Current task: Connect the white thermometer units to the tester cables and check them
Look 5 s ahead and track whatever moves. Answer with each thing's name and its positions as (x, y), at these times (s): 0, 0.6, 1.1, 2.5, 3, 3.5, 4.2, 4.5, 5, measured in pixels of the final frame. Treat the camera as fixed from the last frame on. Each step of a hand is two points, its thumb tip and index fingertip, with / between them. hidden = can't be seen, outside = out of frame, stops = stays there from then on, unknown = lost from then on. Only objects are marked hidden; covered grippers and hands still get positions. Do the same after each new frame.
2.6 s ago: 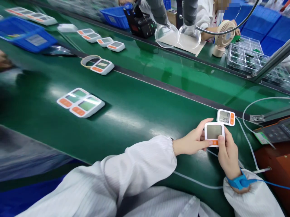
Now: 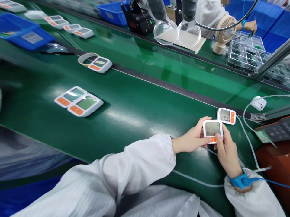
white thermometer with orange buttons: (213, 131) (207, 125) (200, 120) stops
white thermometer with orange buttons: (85, 105) (85, 105) (75, 109) (200, 140) (202, 142) stops
thin grey tester cable: (212, 152) (212, 152) (194, 146) (212, 141) (217, 148) (218, 150) stops
left hand: (216, 141)/(212, 119) (204, 123)/(204, 112) (122, 97)/(109, 89) (204, 134)/(211, 125) (207, 137)/(213, 129) (207, 136)/(213, 129) (207, 137)/(214, 132) stops
right hand: (217, 134)/(217, 124) (216, 133)/(219, 123) (199, 144)/(200, 147) (214, 143)/(211, 142) (212, 144)/(210, 146) (211, 144)/(210, 148) stops

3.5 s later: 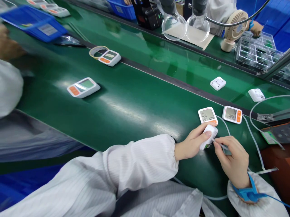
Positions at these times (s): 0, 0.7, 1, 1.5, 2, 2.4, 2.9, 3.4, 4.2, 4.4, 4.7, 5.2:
white thermometer with orange buttons: (208, 137) (209, 138) (209, 138) (209, 138) (209, 139) (209, 139) (209, 140) (217, 135) stops
thin grey tester cable: (223, 146) (223, 147) (223, 147) (223, 148) (222, 149) (223, 149) (233, 139) (245, 165) stops
left hand: (214, 132)/(219, 126) (213, 134)/(219, 129) (214, 134)/(219, 129) (213, 135)/(219, 128) (207, 138)/(218, 126) (209, 139)/(219, 125) (216, 140)/(214, 118) (217, 144)/(216, 120) stops
right hand: (216, 141)/(215, 144) (215, 141)/(214, 146) (215, 141)/(215, 145) (214, 141)/(213, 146) (214, 142)/(213, 146) (214, 141)/(213, 144) (211, 147)/(219, 128) (220, 140)/(228, 123) (218, 139)/(225, 123) stops

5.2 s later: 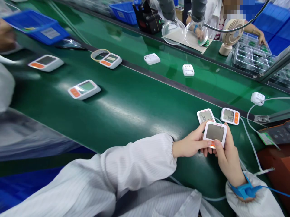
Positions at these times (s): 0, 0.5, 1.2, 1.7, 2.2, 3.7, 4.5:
white thermometer with orange buttons: (215, 135) (215, 134) (215, 138) (225, 137) (230, 136) stops
white thermometer with orange buttons: (84, 90) (84, 90) (84, 90) (84, 90) hidden (206, 138) (209, 138)
thin grey tester cable: (207, 198) (207, 198) (207, 198) (207, 198) (175, 177) (204, 176) (202, 179)
left hand: (217, 143)/(215, 122) (217, 144)/(215, 123) (216, 148)/(217, 124) (200, 126)/(204, 119) unknown
right hand: (217, 140)/(223, 124) (217, 139)/(223, 124) (216, 141)/(225, 126) (229, 134)/(232, 128) (174, 186)/(175, 171) (214, 145)/(212, 145) (211, 145)/(211, 149)

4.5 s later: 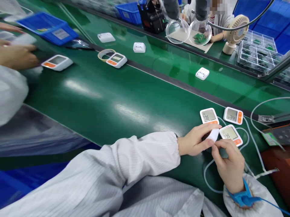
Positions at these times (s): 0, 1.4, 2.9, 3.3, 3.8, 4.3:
white thermometer with orange buttons: (212, 137) (211, 137) (219, 138) (221, 138) (221, 138) (217, 134)
thin grey tester cable: (205, 177) (209, 177) (215, 182) stops
left hand: (214, 144)/(223, 129) (213, 146)/(219, 122) (220, 144)/(221, 121) (220, 148)/(221, 123) (220, 148)/(221, 124) (218, 147)/(218, 123)
right hand: (214, 144)/(214, 148) (217, 146)/(216, 147) (222, 136)/(224, 123) (223, 139)/(226, 125) (224, 140)/(226, 125) (221, 140)/(225, 124)

